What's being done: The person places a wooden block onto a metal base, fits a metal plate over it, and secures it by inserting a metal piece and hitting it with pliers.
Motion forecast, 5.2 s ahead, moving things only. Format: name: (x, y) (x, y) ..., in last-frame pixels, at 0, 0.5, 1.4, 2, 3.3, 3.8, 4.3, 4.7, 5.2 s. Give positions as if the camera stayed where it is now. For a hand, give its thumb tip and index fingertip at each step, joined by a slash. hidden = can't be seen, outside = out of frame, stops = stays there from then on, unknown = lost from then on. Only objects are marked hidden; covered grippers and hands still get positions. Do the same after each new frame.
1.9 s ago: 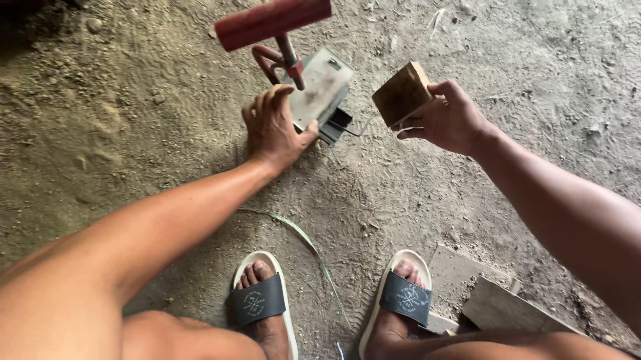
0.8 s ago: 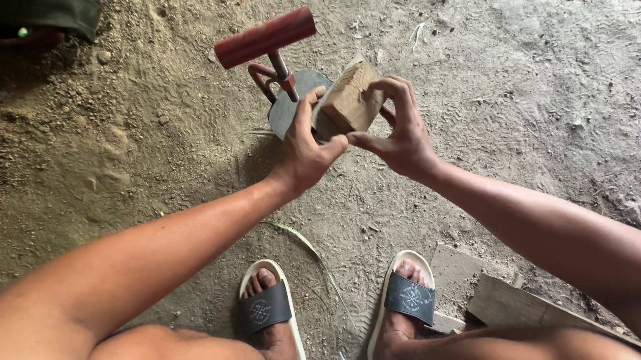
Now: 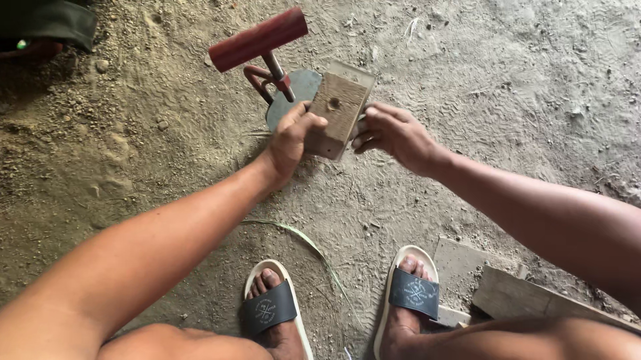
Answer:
wooden block: (335, 112) (342, 117) (344, 127) (354, 140) (351, 125) (349, 129) (353, 127) (355, 138) (351, 128)
bent metal plate: (347, 88) (347, 87) (336, 92) (320, 126) (314, 120) (314, 126) (316, 122) (331, 113) (336, 92)
left hand: (321, 118)/(330, 109) (330, 124)/(334, 105) (339, 123)/(330, 95) (338, 141)/(336, 136) (338, 130)/(334, 118) (336, 136)/(335, 126) (343, 130)/(330, 119) (351, 142)/(331, 118) (351, 127)/(342, 113)
right hand: (374, 110)/(357, 106) (360, 132)/(351, 103) (361, 141)/(349, 116) (370, 146)/(359, 123) (365, 134)/(363, 114) (364, 138)/(364, 116) (369, 135)/(366, 117) (370, 150)/(372, 133) (360, 145)/(351, 128)

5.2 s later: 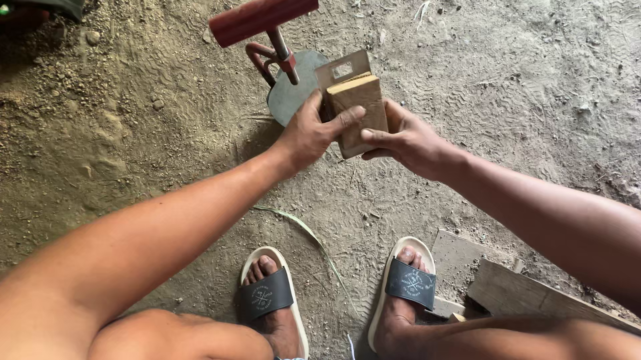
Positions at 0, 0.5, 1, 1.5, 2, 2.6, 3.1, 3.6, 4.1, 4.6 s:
wooden block: (358, 114) (354, 124) (352, 123) (352, 127) (348, 134) (345, 131) (344, 123) (347, 93) (343, 95) (351, 104)
bent metal plate: (344, 74) (349, 84) (352, 86) (364, 86) (370, 102) (362, 95) (350, 82) (345, 63) (337, 65) (345, 71)
left hand: (359, 113)/(348, 97) (354, 123)/(349, 104) (355, 135)/(343, 97) (353, 118)/(354, 96) (356, 136)/(359, 103) (355, 121)/(351, 107) (355, 105)/(349, 94) (358, 89)/(340, 79) (352, 88)/(336, 82) (359, 102)/(350, 68)
right hand: (367, 133)/(357, 114) (381, 111)/(363, 99) (378, 121)/(364, 103) (379, 118)/(374, 92) (367, 146)/(359, 84) (362, 136)/(355, 83) (355, 124)/(353, 75) (338, 152)/(359, 52) (338, 144)/(355, 56) (337, 137)/(349, 41)

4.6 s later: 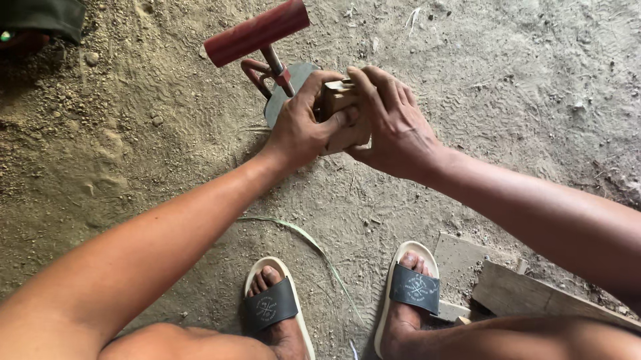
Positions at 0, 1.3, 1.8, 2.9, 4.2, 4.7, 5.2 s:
wooden block: (346, 117) (352, 125) (355, 131) (361, 146) (363, 122) (381, 122) (360, 131)
bent metal plate: (339, 86) (342, 94) (331, 127) (363, 129) (346, 150) (342, 134) (348, 103)
left hand: (353, 115)/(343, 82) (354, 163)/(341, 82) (357, 177)/(342, 91) (363, 147)/(357, 112) (335, 95)/(351, 106) (320, 91)/(338, 105) (334, 99)/(351, 107)
right hand: (333, 150)/(340, 59) (348, 169)/(357, 84) (349, 174)/(356, 86) (363, 153)/(379, 92) (349, 158)/(369, 104) (381, 140)/(373, 113) (350, 161)/(370, 118)

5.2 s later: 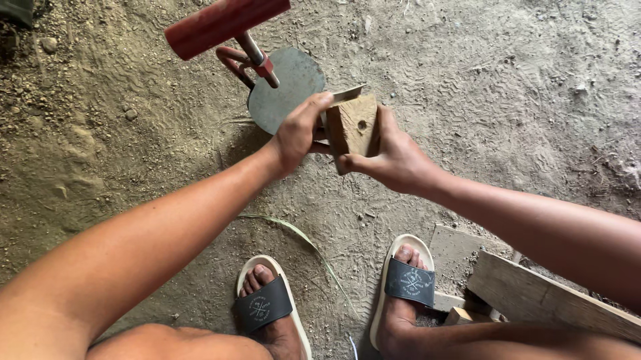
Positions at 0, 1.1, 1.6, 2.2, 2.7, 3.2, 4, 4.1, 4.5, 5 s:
wooden block: (355, 128) (397, 32) outside hidden hidden hidden outside outside hidden hidden
bent metal plate: (340, 98) (393, 5) outside hidden hidden hidden outside outside hidden hidden
left hand: (325, 95)/(344, 102) (400, 45)/(385, 13) outside unknown
right hand: (343, 163)/(365, 112) (362, 93)/outside (372, 129)/outside unknown

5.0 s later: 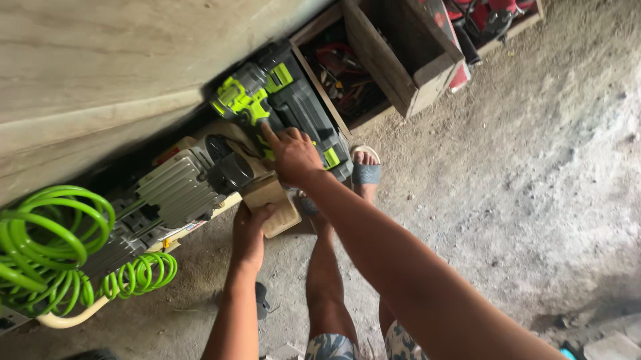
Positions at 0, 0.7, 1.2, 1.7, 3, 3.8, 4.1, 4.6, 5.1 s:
wooden block: (271, 205) (312, 151) (310, 147) (306, 155) outside outside (362, 332) (331, 237) (326, 238)
bent metal plate: (259, 182) (307, 130) (306, 126) (313, 181) outside outside outside (352, 270) (352, 268)
circuit tester with red coiled cord: (335, 60) (327, 51) (340, 50) (354, 60) outside outside outside (360, 197) (358, 188)
left hand: (270, 207)/(265, 189) (313, 156)/(300, 139) (312, 149)/(306, 136) (309, 154)/(305, 143) outside outside (339, 344)/(355, 307) (314, 243)/(321, 226) (314, 245)/(318, 221)
right hand: (263, 162)/(263, 118) (337, 71)/(334, 52) (341, 78)/(340, 74) (399, 106)/(390, 104) (446, 354)/(418, 317) outside outside/(396, 343) (411, 136)/(425, 86) (421, 109)/(427, 96)

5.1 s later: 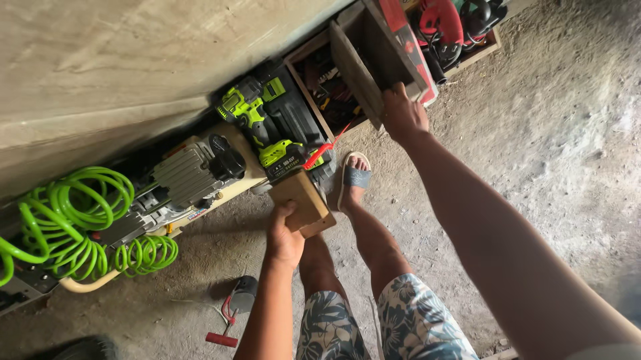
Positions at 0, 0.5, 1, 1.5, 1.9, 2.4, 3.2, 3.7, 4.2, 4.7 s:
wooden block: (299, 202) (264, 241) outside hidden hidden hidden hidden hidden hidden hidden
bent metal plate: (317, 226) (290, 224) outside hidden hidden hidden hidden hidden hidden hidden
circuit tester with red coiled cord: (316, 157) (279, 158) (306, 206) outside hidden hidden hidden hidden hidden hidden
left hand: (288, 205)/(295, 190) (256, 253)/(257, 211) outside/(222, 312) unknown
right hand: (383, 111)/(387, 101) (380, 115)/(375, 102) (311, 176)/(310, 145) (516, 264)/(494, 256) unknown

